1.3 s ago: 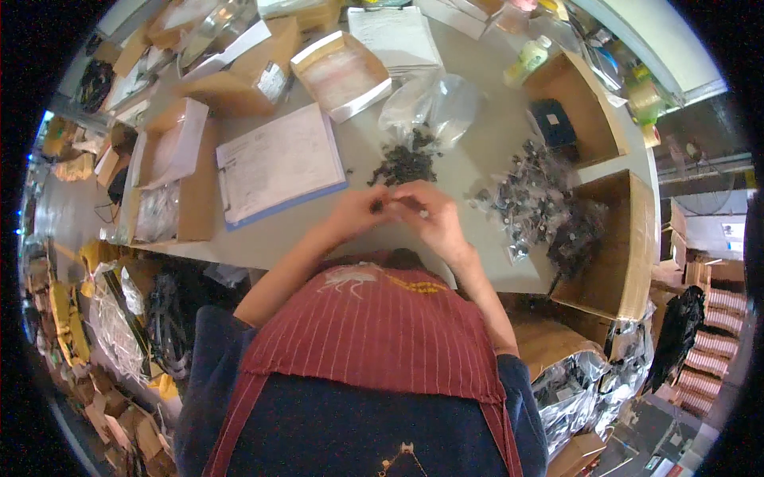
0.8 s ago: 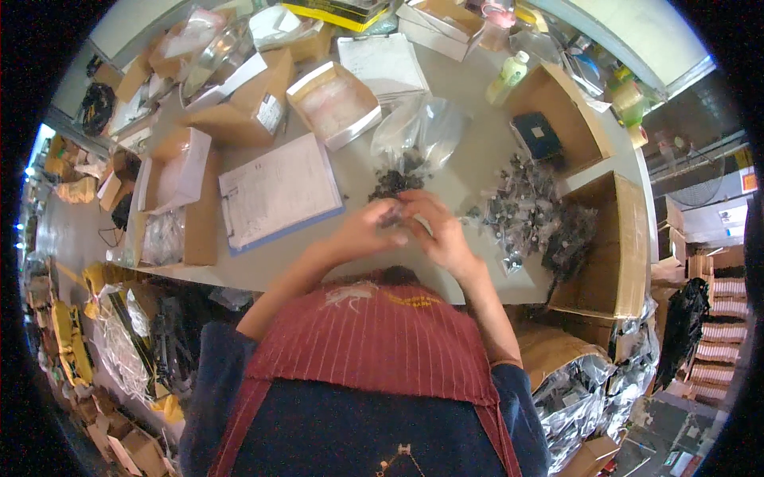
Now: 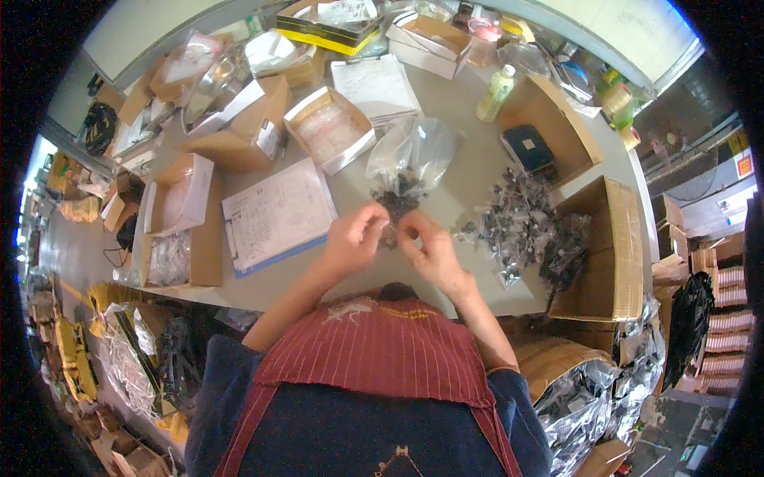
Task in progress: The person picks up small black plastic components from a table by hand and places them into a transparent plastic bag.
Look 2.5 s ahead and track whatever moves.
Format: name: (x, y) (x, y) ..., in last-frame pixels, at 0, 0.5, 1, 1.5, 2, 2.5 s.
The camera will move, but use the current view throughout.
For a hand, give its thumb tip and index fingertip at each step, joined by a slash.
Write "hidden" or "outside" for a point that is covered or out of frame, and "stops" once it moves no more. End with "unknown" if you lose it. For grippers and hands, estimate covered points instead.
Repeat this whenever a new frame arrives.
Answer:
small clear plastic bag with black components: (389, 235) (393, 238) (399, 235) (408, 240) (410, 233) (417, 234)
left hand: (383, 223)/(383, 217) (383, 223)/(396, 240) (385, 224)/(386, 221) (389, 234)/(393, 221) (391, 237)/(399, 215) (396, 250)/(401, 215)
right hand: (401, 239)/(403, 229) (419, 242)/(415, 236) (415, 237)/(414, 219) (430, 228)/(426, 217) (419, 248)/(424, 218) (417, 253)/(431, 216)

